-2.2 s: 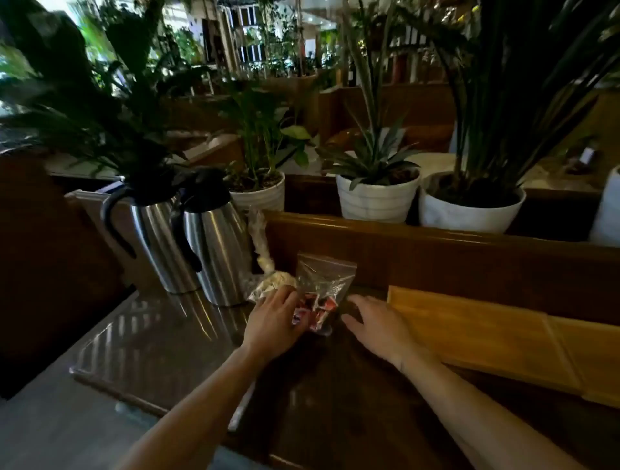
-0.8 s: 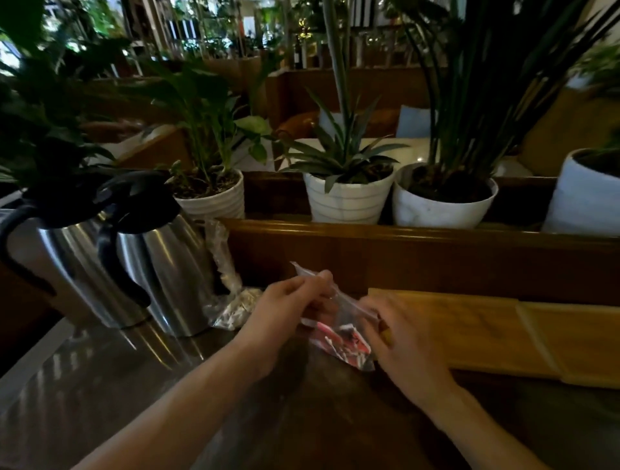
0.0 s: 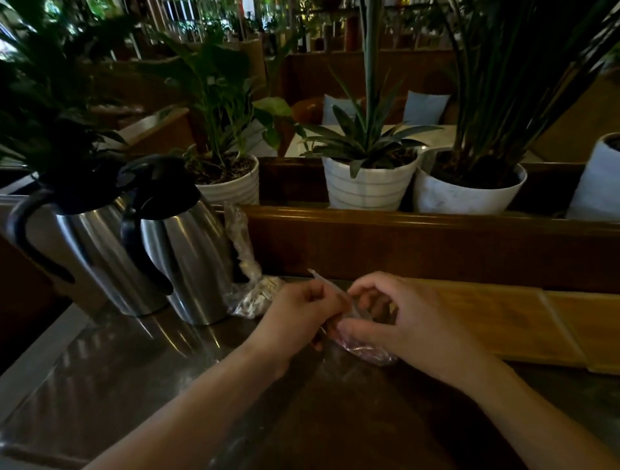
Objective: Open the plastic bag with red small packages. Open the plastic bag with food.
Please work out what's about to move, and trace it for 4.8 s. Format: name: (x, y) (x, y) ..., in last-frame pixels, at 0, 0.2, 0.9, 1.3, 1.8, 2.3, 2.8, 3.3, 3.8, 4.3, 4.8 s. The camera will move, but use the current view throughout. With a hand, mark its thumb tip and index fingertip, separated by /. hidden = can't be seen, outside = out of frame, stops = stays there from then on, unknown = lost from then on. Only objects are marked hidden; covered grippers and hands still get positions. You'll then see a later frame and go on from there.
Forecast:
small clear zip bag: (354, 328) (355, 326) (362, 310) (365, 312) (367, 306) (370, 307) (374, 307) (346, 282) (350, 286) stops
small red packets: (360, 347) (361, 342) (364, 333) (367, 335) (367, 333) (369, 337) (369, 336) (348, 312) stops
left hand: (348, 296)/(352, 310) (349, 297)/(356, 308) (350, 294)/(345, 304) (332, 291)/(330, 308) (340, 292)/(338, 311) (331, 278)/(338, 270) (338, 284)/(345, 280) (313, 254)/(318, 253) (306, 269)/(307, 255) (245, 306)/(240, 287) (248, 322)/(246, 288)
right hand: (337, 329)/(342, 292) (345, 313)/(345, 302) (367, 284)/(373, 294) (396, 265)/(402, 274) (396, 268)/(390, 259) (396, 326)/(391, 317) (416, 311)/(413, 300) (379, 237)/(378, 233) (381, 258)/(390, 229) (289, 302)/(292, 272) (249, 307)/(255, 279)

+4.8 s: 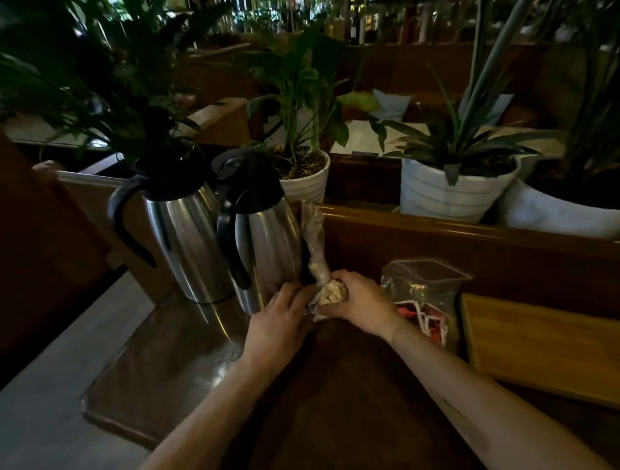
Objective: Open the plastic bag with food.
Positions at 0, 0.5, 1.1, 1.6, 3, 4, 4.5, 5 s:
large clear plastic food bag: (324, 281) (380, 325) outside outside outside outside outside outside
white and brown food pieces: (330, 295) (384, 356) outside outside outside outside outside outside
left hand: (313, 324)/(313, 289) (351, 339)/(355, 322) outside outside outside outside outside outside
right hand: (315, 309)/(321, 280) (374, 356)/(379, 310) outside outside outside outside outside outside

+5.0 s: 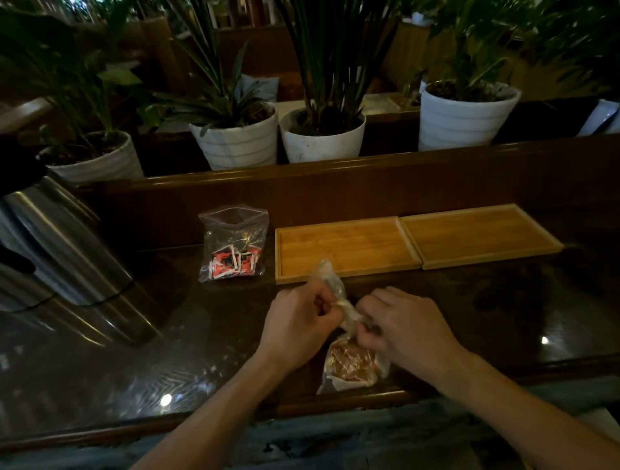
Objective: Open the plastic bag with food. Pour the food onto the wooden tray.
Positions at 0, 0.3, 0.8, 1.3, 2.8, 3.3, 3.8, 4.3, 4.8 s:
large clear plastic food bag: (348, 341) (349, 345) (348, 342) (352, 343) (336, 302) (340, 306) (346, 276) (339, 275) (339, 259)
white and brown food pieces: (352, 363) (353, 366) (351, 361) (356, 361) (335, 348) (331, 356) (331, 340) (304, 345) (301, 341)
left hand: (341, 308)/(337, 304) (327, 306)/(328, 304) (329, 305)/(326, 301) (330, 302)/(329, 300) (326, 259)/(331, 249) (342, 305)/(343, 277) (304, 280)/(308, 280) (287, 264)/(295, 257) (266, 248)/(268, 249)
right hand: (354, 331)/(358, 322) (361, 331)/(356, 322) (354, 334)/(350, 310) (345, 318)/(353, 318) (339, 297)/(322, 291) (340, 296)/(337, 283) (364, 283)/(362, 275) (384, 275)/(370, 262) (394, 271)/(389, 267)

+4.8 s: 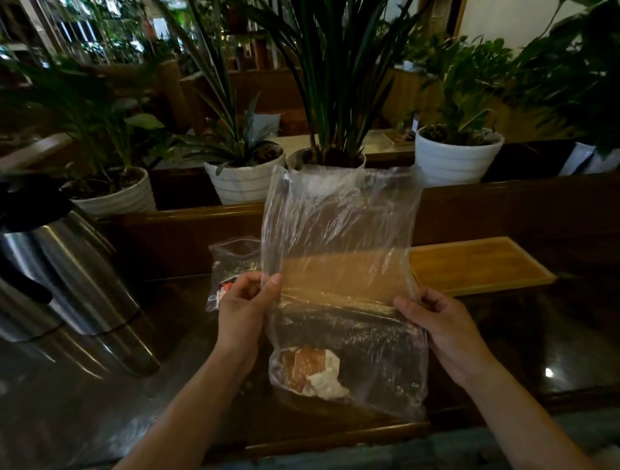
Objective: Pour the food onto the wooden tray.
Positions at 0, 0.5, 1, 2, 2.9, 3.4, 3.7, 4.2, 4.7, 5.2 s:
large clear plastic food bag: (346, 291) (360, 296) (309, 292) (248, 285) (302, 229) (312, 207) (325, 194) (334, 183) (309, 153) (335, 182)
white and brown food pieces: (310, 372) (323, 353) (312, 342) (261, 340) (241, 253) (274, 228) (286, 215) (334, 279) stops
left hand: (277, 280)/(278, 282) (326, 367)/(317, 327) (295, 357)/(294, 342) (203, 327)/(208, 323) (223, 215)/(226, 210) (258, 156)/(263, 154) (289, 117)/(295, 117) (301, 86)/(308, 87) (262, 41)/(273, 43) (228, 153)/(233, 148)
right hand: (398, 303)/(393, 299) (390, 278)/(389, 283) (334, 261)/(327, 275) (348, 232)/(357, 234) (373, 221)/(376, 212) (383, 237)/(384, 232) (378, 245)/(379, 242) (368, 246)/(368, 244) (364, 215)/(365, 217) (400, 246)/(432, 233)

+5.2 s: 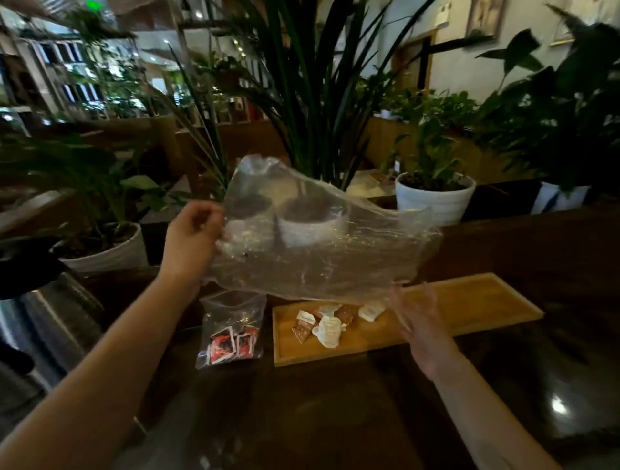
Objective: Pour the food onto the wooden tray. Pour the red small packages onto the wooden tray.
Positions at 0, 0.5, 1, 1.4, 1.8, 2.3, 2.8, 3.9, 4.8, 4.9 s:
large clear plastic food bag: (320, 237) (404, 331) (501, 357) (532, 354) (553, 344) (544, 308) (549, 313) (537, 285) stops
left hand: (219, 213)/(224, 209) (294, 338)/(298, 336) (407, 361)/(407, 357) (500, 335)/(498, 333) (525, 316)/(530, 309) (524, 283)/(516, 278) (520, 282)/(510, 278) (546, 411)/(531, 389) (267, 428)/(263, 419) (248, 421)/(245, 415)
right hand: (387, 293)/(417, 276) (461, 387)/(462, 365) (559, 417)/(561, 408) outside outside outside outside (606, 412)/(584, 395) (378, 401)/(366, 387) (361, 394)/(351, 380)

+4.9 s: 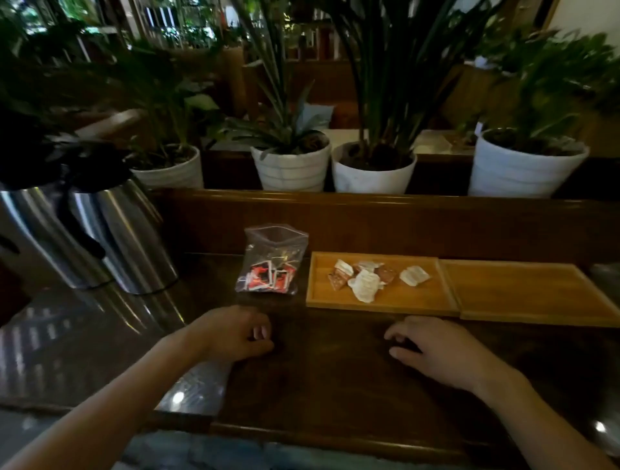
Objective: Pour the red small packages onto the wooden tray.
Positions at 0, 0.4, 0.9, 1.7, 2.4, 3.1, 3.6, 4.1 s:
small clear zip bag: (273, 260) (273, 260) (274, 262) (280, 256) (347, 284) (449, 279) (489, 264) (493, 251)
small red packets: (270, 277) (270, 277) (273, 279) (270, 283) (316, 304) (417, 292) (458, 261) (483, 246)
left hand: (274, 346)/(272, 340) (239, 291)/(239, 286) (240, 286)/(241, 282) (234, 289)/(233, 282) (290, 272)/(294, 271) (394, 274)/(396, 265) (457, 233)/(469, 227) (504, 201)/(517, 200)
right hand: (388, 351)/(379, 336) (308, 279)/(306, 269) (276, 249)/(274, 235) (295, 220)/(277, 204) (385, 249)/(383, 240) (526, 253)/(521, 247) (562, 261)/(562, 253) (565, 275)/(556, 266)

